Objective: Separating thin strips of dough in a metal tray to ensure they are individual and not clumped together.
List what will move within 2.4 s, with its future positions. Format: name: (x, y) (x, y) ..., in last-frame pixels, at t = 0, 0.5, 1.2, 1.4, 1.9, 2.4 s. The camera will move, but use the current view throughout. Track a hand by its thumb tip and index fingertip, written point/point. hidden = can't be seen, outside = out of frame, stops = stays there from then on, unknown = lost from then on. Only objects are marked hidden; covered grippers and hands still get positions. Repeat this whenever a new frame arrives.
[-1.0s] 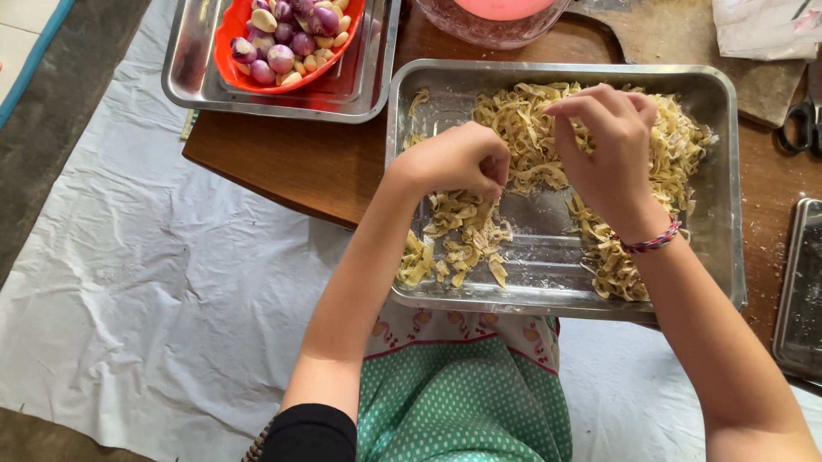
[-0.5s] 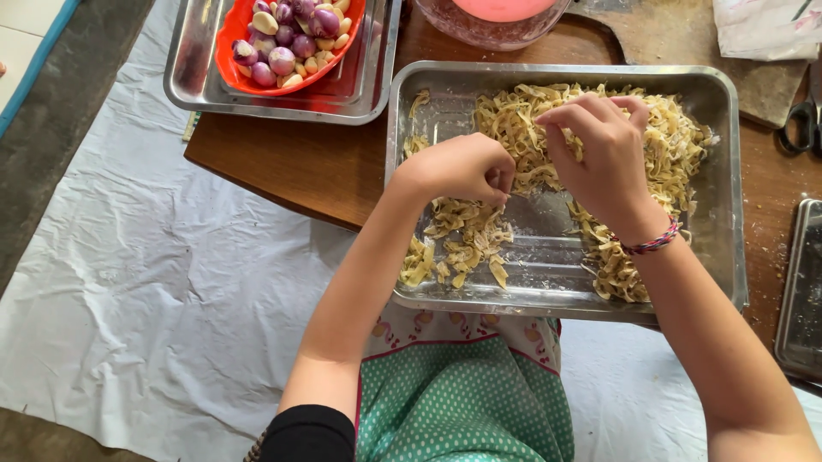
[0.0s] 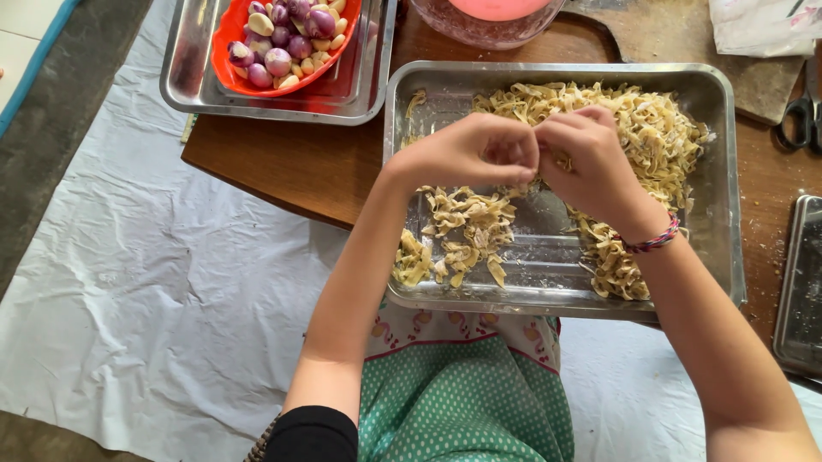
thin yellow dough strip: (538, 164) (538, 116) hidden hidden hidden hidden
thin yellow dough strip: hidden hidden (518, 113) (518, 114) (529, 138) (531, 124)
left hand: (531, 178)/(535, 177) (537, 122)/(533, 124) (522, 109)/(505, 128) (521, 113)/(507, 129) (531, 173)/(521, 166) (536, 137)/(522, 146)
right hand: (535, 149)/(529, 151) (536, 123)/(542, 135) (495, 185)/(497, 184) (494, 184)/(497, 184) (529, 134)/(537, 128) (535, 122)/(544, 116)

